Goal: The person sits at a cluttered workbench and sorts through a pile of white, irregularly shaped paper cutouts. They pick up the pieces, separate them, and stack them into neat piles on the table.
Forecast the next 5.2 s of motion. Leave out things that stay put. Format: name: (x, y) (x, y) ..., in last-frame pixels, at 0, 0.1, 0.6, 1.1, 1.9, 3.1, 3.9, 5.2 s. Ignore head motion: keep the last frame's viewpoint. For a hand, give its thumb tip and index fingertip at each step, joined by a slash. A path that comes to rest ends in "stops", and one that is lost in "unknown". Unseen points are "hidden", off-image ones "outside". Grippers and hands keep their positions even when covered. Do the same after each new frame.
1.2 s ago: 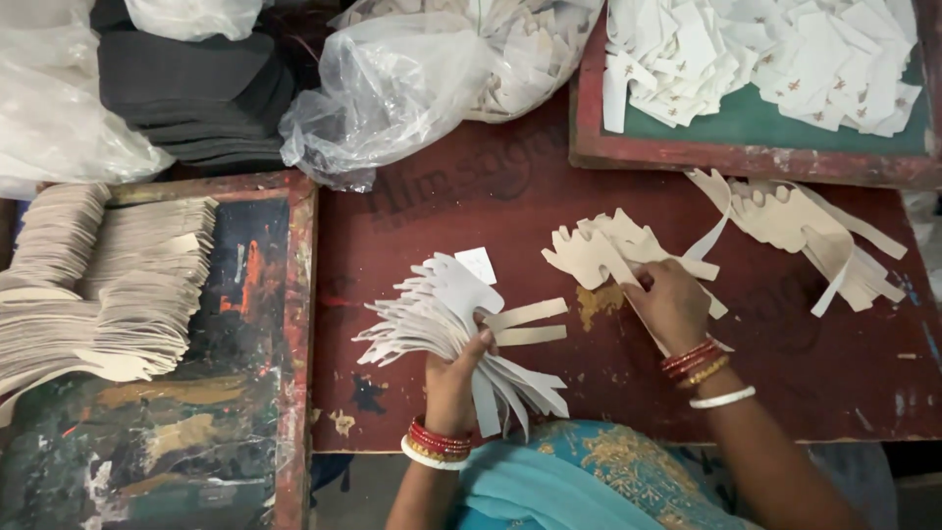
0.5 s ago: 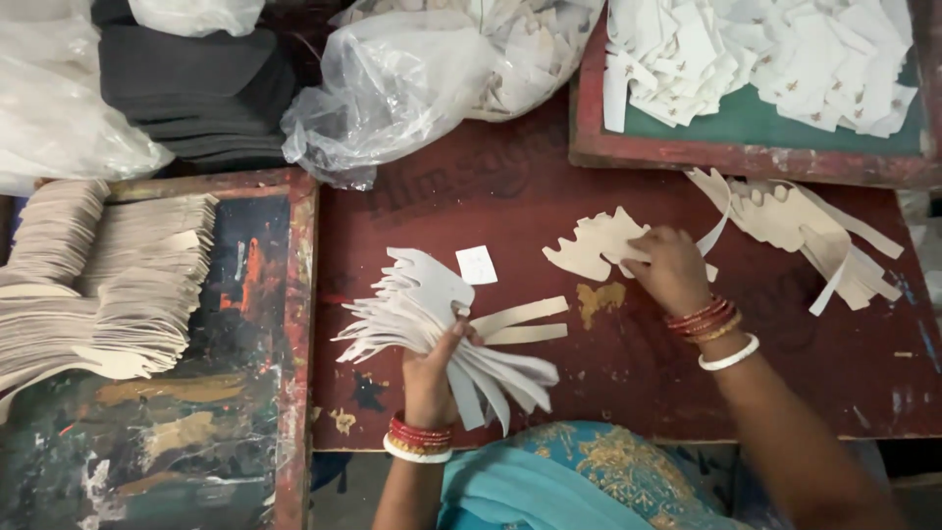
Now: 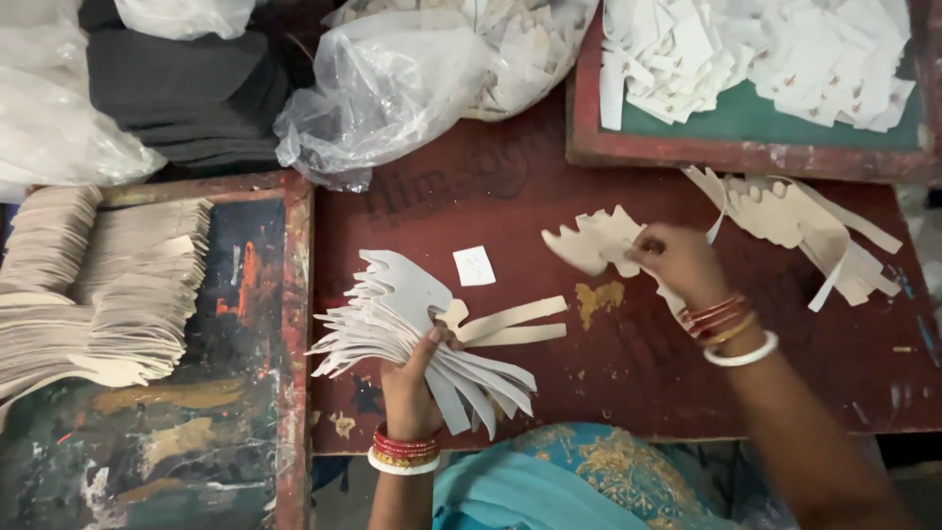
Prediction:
fanned stack of white cutouts: (405, 324) (381, 326) (272, 359) (469, 329) (476, 314) (473, 307) (431, 324) (478, 315)
small pile of beige cutouts: (799, 224) (799, 224) (799, 224) (799, 224) (799, 224) (799, 224) (695, 219) (605, 263)
beige notched cutout: (606, 247) (627, 220) (618, 247) (495, 300) hidden hidden hidden hidden
left hand: (434, 334)/(428, 319) (417, 336)/(409, 319) (324, 358)/(307, 341) (495, 339)/(496, 323) (515, 338)/(513, 316) (513, 343)/(515, 315) (458, 327)/(454, 313) (518, 337)/(512, 314)
right hand: (628, 254)/(637, 244) (644, 237)/(646, 222) (634, 261)/(651, 248) (537, 342)/(530, 330) (528, 340)/(521, 321) (526, 347)/(512, 311) (692, 245)/(707, 233) (589, 291)/(591, 279)

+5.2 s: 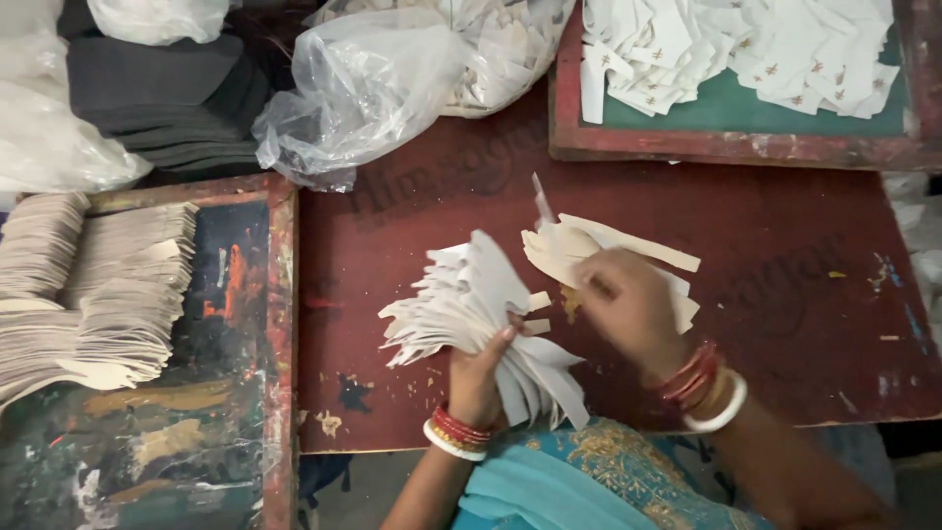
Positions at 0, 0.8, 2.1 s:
fanned stack of white cutouts: (468, 312) (425, 311) (462, 319)
left hand: (508, 332)/(503, 310) (472, 325)/(472, 306) (497, 342)/(492, 312)
right hand: (577, 285)/(580, 274) (579, 320)/(570, 319) (521, 306)/(505, 287)

